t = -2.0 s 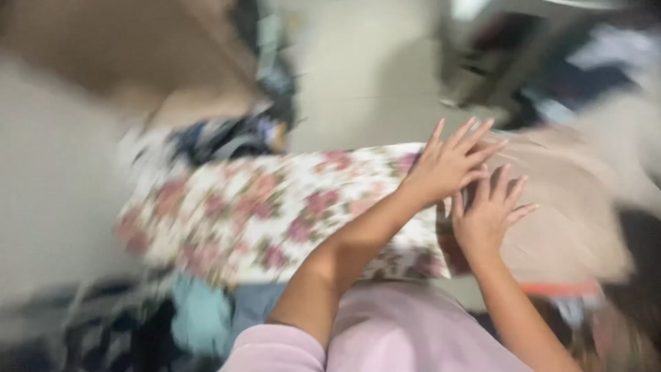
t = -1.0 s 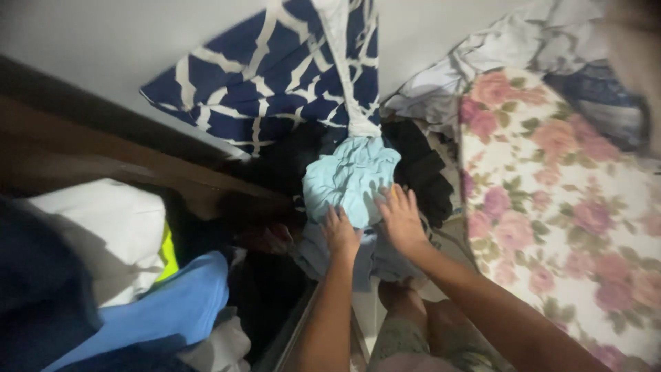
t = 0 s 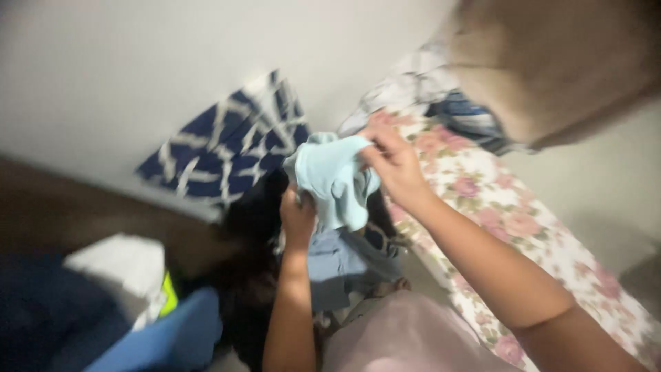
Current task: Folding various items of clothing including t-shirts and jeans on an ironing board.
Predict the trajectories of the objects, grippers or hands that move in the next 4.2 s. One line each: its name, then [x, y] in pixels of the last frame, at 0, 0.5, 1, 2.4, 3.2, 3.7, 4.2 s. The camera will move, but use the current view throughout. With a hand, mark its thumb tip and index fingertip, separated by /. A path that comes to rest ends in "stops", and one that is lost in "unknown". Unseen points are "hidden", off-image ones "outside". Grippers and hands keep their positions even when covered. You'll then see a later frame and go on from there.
light blue polo shirt: [333, 180] [515, 224] [490, 247] [486, 243] [526, 233] [577, 266] [650, 290]
left hand: [306, 192]/[302, 182] [513, 179]/[505, 169] [496, 204]/[490, 194] [437, 252]/[447, 239] [490, 181]/[493, 169] [574, 175]/[583, 199] [586, 132]/[599, 122]
right hand: [359, 150]/[355, 149] outside [578, 320]/[606, 310] [512, 313]/[527, 298] outside outside outside

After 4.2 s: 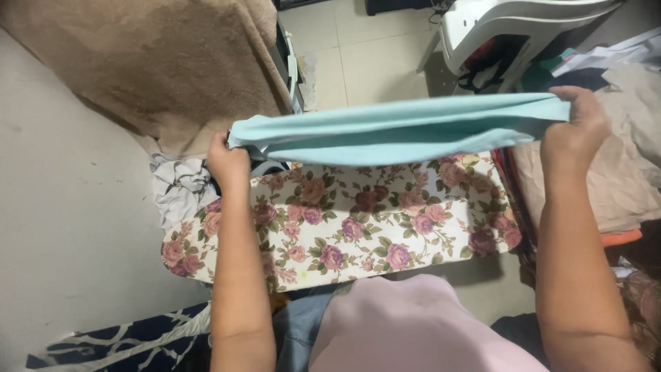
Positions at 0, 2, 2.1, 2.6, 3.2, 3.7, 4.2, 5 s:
light blue polo shirt: [398, 130] [362, 145] [353, 173] [362, 179] [364, 176] [363, 181] [366, 180] [382, 145]
left hand: [234, 140]/[232, 128] [148, 203]/[142, 197] [196, 254]/[192, 244] [231, 206]/[232, 209] [257, 223]/[243, 227] [259, 217]/[258, 223] [262, 220]/[259, 226] [193, 172]/[197, 174]

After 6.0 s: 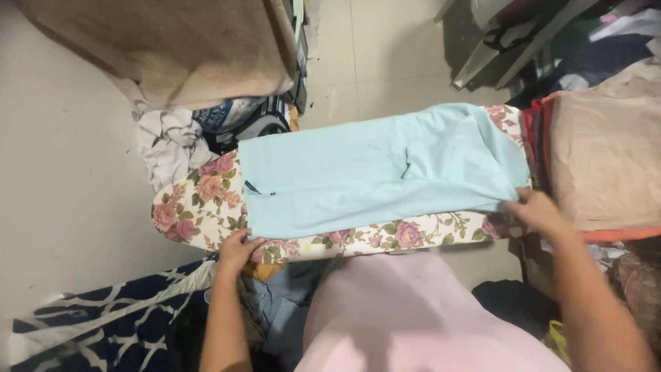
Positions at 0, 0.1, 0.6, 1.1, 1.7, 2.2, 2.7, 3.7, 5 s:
light blue polo shirt: [382, 170] [382, 174] [378, 180] [377, 178] [376, 177] [375, 175] [369, 183] [368, 204] [377, 199]
left hand: [262, 242]/[250, 232] [264, 244]/[253, 235] [256, 239]/[246, 229] [264, 212]/[257, 212] [337, 244]/[342, 216] [295, 221]/[289, 197] [243, 161]/[232, 170] [263, 156]/[250, 163] [246, 231]/[250, 226]
right hand: [504, 201]/[514, 194] [491, 197]/[506, 199] [489, 186]/[502, 172] [463, 141]/[450, 134] [466, 188]/[451, 183] [452, 208]/[447, 196] [448, 108]/[466, 108] [426, 137]/[436, 136] [491, 191]/[480, 178]

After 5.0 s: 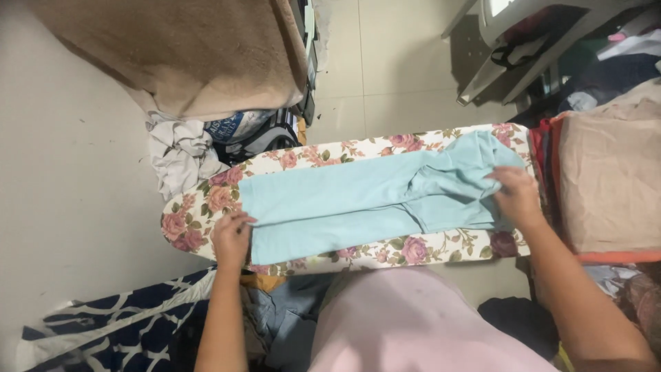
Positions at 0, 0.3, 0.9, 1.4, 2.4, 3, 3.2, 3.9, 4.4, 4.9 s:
left hand: [249, 227]/[252, 223] [256, 230]/[266, 228] [435, 195]/[445, 181] [426, 203]/[451, 204] [415, 185]/[399, 172] [438, 170]/[443, 164] [451, 157]/[452, 162] [453, 139]/[446, 132] [453, 172]/[468, 143] [431, 184]/[417, 167]
right hand: [497, 194]/[486, 180] [503, 206]/[487, 193] [484, 199]/[489, 191] [505, 204]/[509, 197] [462, 167]/[470, 154] [465, 172]/[477, 159] [468, 167]/[474, 161] [471, 169]/[476, 165] [463, 166]/[467, 150] [468, 152]/[474, 148]

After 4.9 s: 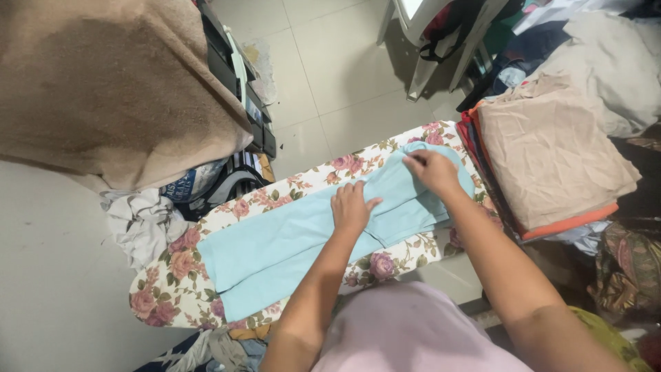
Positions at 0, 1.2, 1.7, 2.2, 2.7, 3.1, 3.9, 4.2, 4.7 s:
light blue polo shirt: [335, 229] [332, 229] [334, 227] [332, 230] [338, 227] [336, 228] [345, 218] [343, 214] [339, 218]
left hand: [382, 201]/[364, 187] [370, 213]/[374, 195] [367, 210]/[370, 192] [379, 218]/[384, 203] [347, 210]/[336, 188] [284, 215]/[273, 212] [216, 241]/[199, 244] [196, 242]/[198, 249] [199, 238]/[199, 244]
right hand: [406, 162]/[412, 156] [432, 140]/[428, 125] [433, 143]/[434, 138] [402, 148]/[418, 140] [428, 143]/[434, 146] [426, 136]/[436, 132] [398, 148]/[407, 137] [339, 198]/[335, 175] [314, 222]/[316, 189]

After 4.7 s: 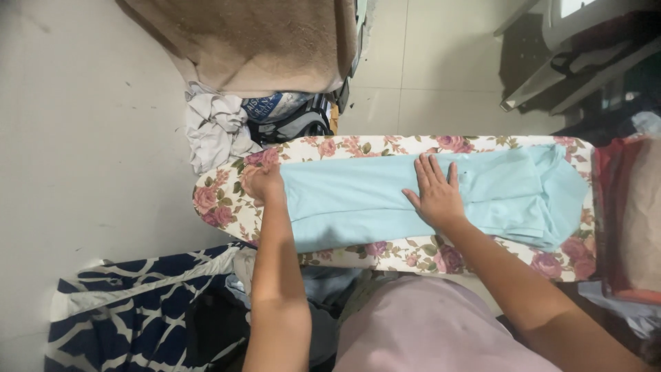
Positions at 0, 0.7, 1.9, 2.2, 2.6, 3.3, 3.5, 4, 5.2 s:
light blue polo shirt: [426, 198] [426, 199] [522, 194] [509, 197] [513, 199] [514, 196] [514, 197] [514, 195] [507, 192]
left hand: [277, 163]/[274, 169] [305, 215]/[279, 209] [457, 195]/[461, 175] [453, 184]/[445, 159] [452, 186]/[444, 160] [464, 186]/[463, 164] [485, 182]/[484, 169] [494, 176]/[490, 167] [492, 172]/[489, 168]
right hand: [404, 192]/[419, 160] [344, 200]/[358, 169] [540, 194]/[546, 177] [513, 179]/[525, 160] [482, 190]/[490, 167] [540, 238]/[558, 228] [510, 229]/[523, 224] [522, 235]/[524, 234] [506, 230]/[508, 232]

